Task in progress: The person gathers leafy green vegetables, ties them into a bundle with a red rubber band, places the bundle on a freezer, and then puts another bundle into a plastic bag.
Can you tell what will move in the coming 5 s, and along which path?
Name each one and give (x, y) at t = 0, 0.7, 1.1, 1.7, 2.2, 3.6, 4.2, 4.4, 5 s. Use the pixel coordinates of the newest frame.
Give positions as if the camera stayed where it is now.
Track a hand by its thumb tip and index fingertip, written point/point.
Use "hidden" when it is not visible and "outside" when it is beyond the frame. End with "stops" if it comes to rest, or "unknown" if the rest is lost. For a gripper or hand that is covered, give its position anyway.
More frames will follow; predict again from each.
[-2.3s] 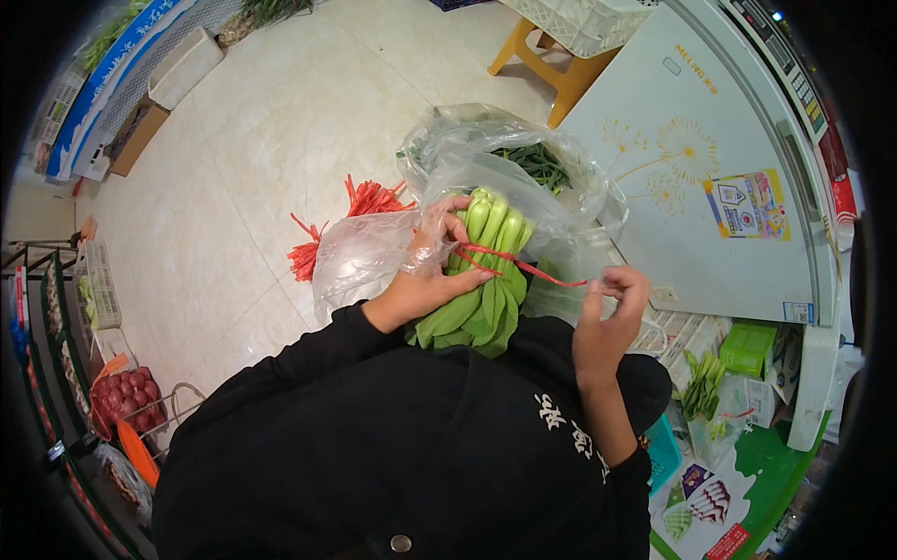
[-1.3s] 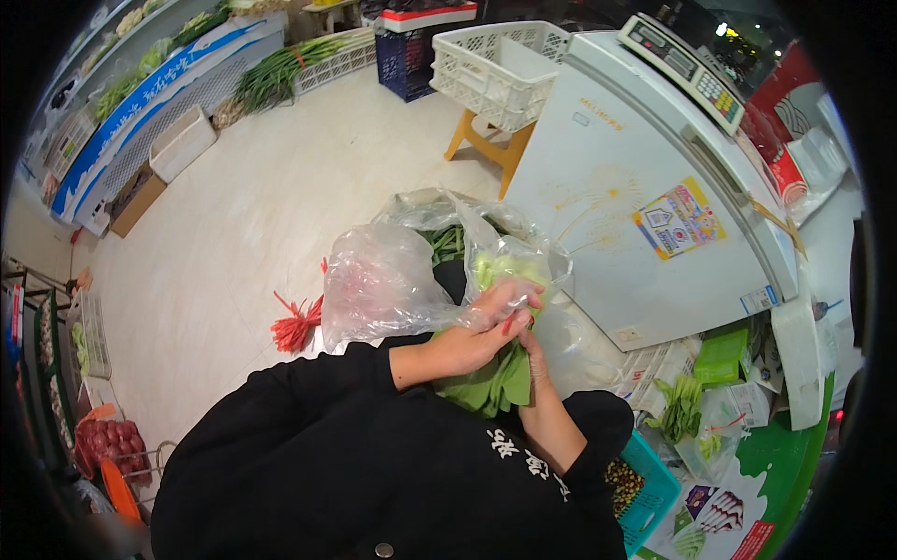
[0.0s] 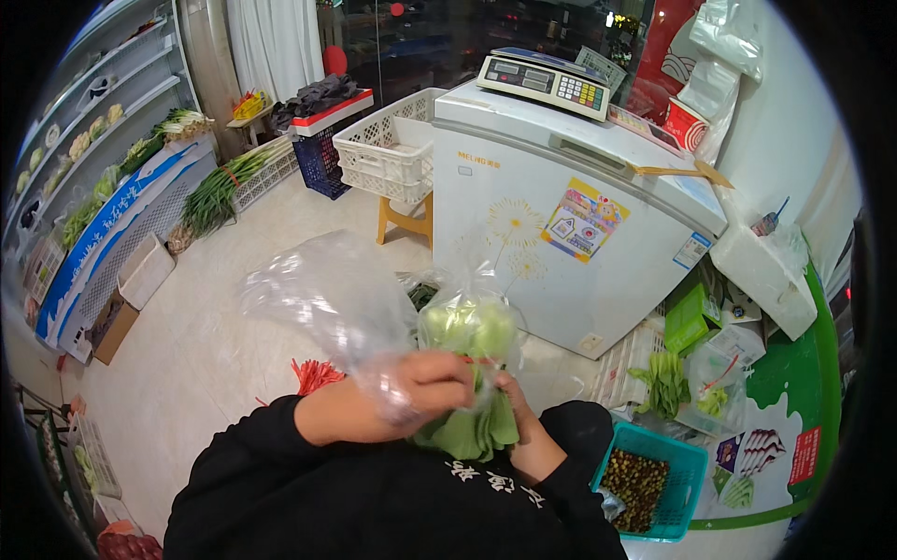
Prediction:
bunch of bok choy: (469, 375) (492, 393) (504, 377) (475, 359) (551, 387) (449, 369) (399, 379) (403, 380) (389, 388)
red plastic tie: (479, 361) (508, 356) (493, 348) (476, 338) (556, 352) (451, 343) (403, 361) (406, 362) (387, 371)
single clear plastic bag: (469, 319) (507, 286) (475, 326) (469, 352) (550, 321) (444, 364) (394, 341) (398, 342) (381, 364)
bunch of clear plastic bags: (334, 301) (300, 282) (291, 305) (318, 372) (352, 378) (304, 319) (293, 363) (295, 372) (269, 387)
left hand: (437, 406)/(462, 403) (483, 308)/(493, 272) (419, 452)/(447, 446) (404, 490)/(412, 479) (478, 397)/(476, 345) (302, 420)/(289, 322) (408, 387)/(404, 348) (397, 385)/(401, 360) (349, 425)/(351, 422)
right hand: (487, 371)/(447, 358) (561, 356)/(480, 334) (534, 370)/(463, 349) (482, 358)/(461, 336) (585, 322)/(535, 276) (459, 360)/(432, 340) (389, 372)/(406, 344) (393, 376)/(415, 348) (371, 381)/(394, 348)

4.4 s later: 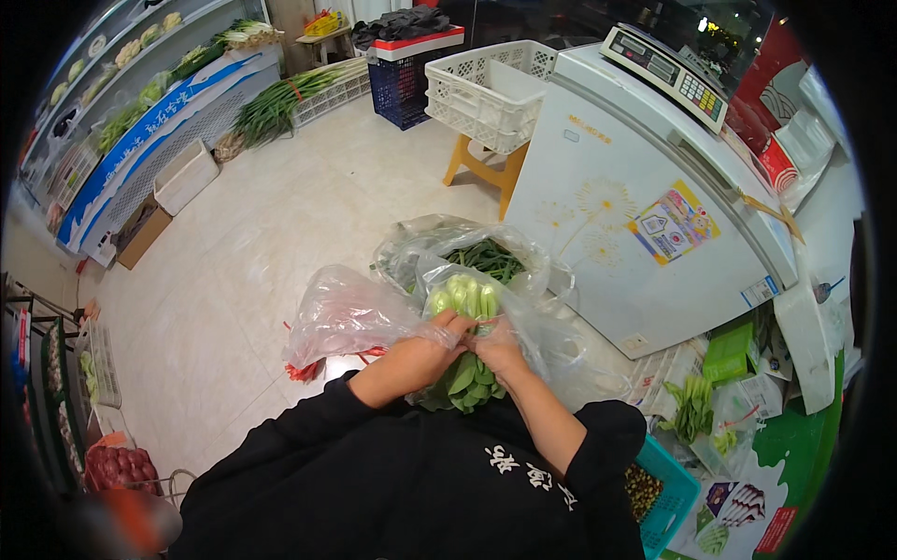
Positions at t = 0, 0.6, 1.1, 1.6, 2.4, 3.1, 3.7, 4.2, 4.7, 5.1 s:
bunch of bok choy: (465, 343) (448, 348) (449, 343) (449, 330) (473, 365) (478, 397) (465, 366) (493, 372) (531, 371) (560, 364)
red plastic tie: (474, 325) (446, 326) (430, 321) (436, 308) (458, 322) (476, 325) (506, 331) (767, 301) (691, 457) (757, 435)
single clear plastic bag: (469, 301) (448, 322) (449, 332) (441, 328) (481, 312) (485, 334) (460, 321) (480, 338) (524, 336) (555, 325)
bunch of clear plastic bags: (350, 315) (318, 328) (330, 333) (305, 361) (310, 304) (343, 293) (332, 308) (368, 291) (446, 263) (499, 249)
left hand: (463, 349)/(475, 324) (402, 386)/(405, 383) (419, 413)/(421, 407) (379, 379)/(384, 386) (399, 342)/(440, 363) (452, 351)/(487, 350) (415, 343)/(457, 352) (401, 301)/(436, 311) (458, 243)/(485, 256) (506, 239)/(524, 252)
right hand: (453, 335)/(480, 309) (433, 338)/(459, 304) (454, 323)/(461, 295) (464, 306)/(473, 291) (497, 323)/(495, 295) (442, 357)/(435, 359) (484, 339)/(487, 323) (792, 291)/(785, 289) (718, 492)/(716, 492) (786, 448)/(784, 448)

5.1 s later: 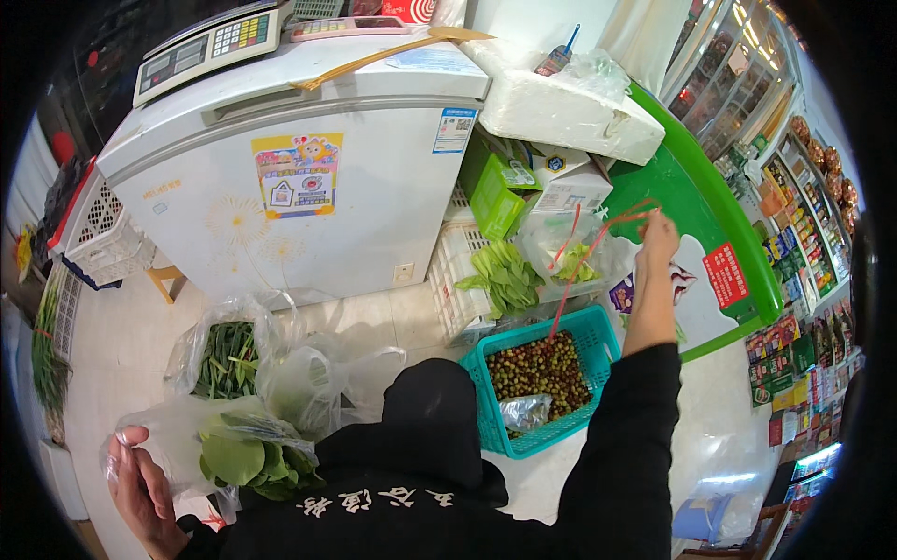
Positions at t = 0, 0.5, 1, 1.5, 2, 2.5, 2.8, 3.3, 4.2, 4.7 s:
bunch of bok choy: (256, 455) (273, 427) (234, 415) (241, 473) (204, 509) (209, 515) (273, 510) (288, 505) (259, 465) (264, 434)
red plastic tie: (603, 231) (569, 242) stops
single clear plastic bag: (217, 437) (240, 415) (219, 395) (227, 450) (190, 491) (193, 493) (260, 495) (280, 494) (264, 480) (268, 430)
bunch of clear plastic bags: (119, 455) (134, 438) (135, 426) (122, 486) (121, 538) (132, 536) (164, 542) (163, 534) (145, 476) (160, 363)
left hand: (116, 443)/(136, 429) (133, 417)/(154, 408) (157, 405)/(189, 393) (133, 447)/(163, 427) (114, 490)/(135, 469) (136, 507)/(159, 503) (217, 548)/(248, 558) outside (175, 419)/(193, 387) (257, 372)/(284, 295)
right hand: (649, 213)/(647, 214) (559, 264)/(558, 268) (384, 349)/(380, 340) (343, 462)/(325, 440) (292, 467)/(290, 463) (300, 404)/(289, 410) (355, 414)/(356, 422) (425, 454)/(416, 446) (377, 395)/(363, 380) (266, 355)/(277, 353)

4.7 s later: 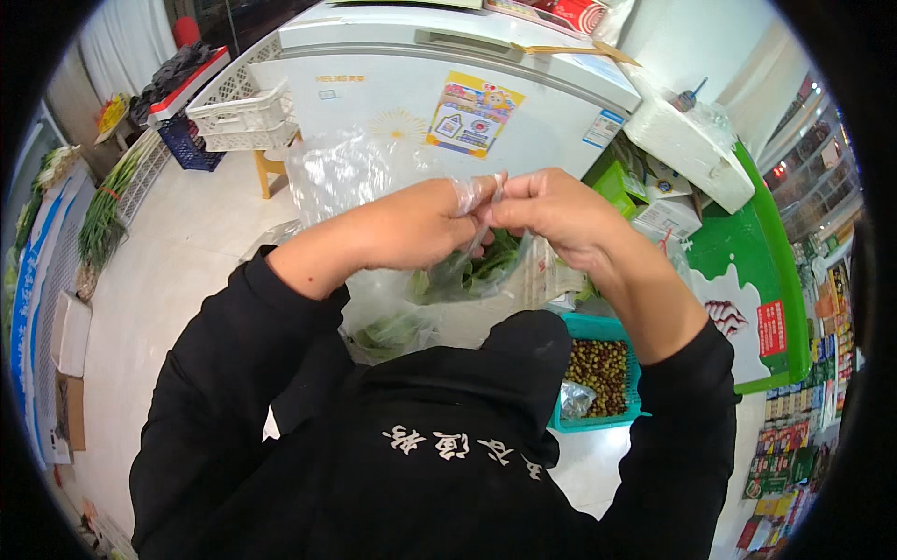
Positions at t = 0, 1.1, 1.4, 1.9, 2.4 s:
bunch of bok choy: (469, 269) (602, 359) (571, 348) (578, 344) (595, 335)
single clear plastic bag: (476, 266) (605, 357) (571, 347) (578, 344) (595, 335)
bunch of clear plastic bags: (357, 189) (402, 312) (369, 297) (350, 292) (313, 319)
left hand: (476, 222)/(511, 178) (291, 287)/(317, 299) (291, 274)/(313, 279) (232, 245)/(273, 216) (288, 366)/(324, 376)
right hand: (483, 213)/(484, 220) (624, 339)/(621, 346) (556, 346)/(553, 348) (570, 346)/(526, 307) (308, 337)/(308, 302)

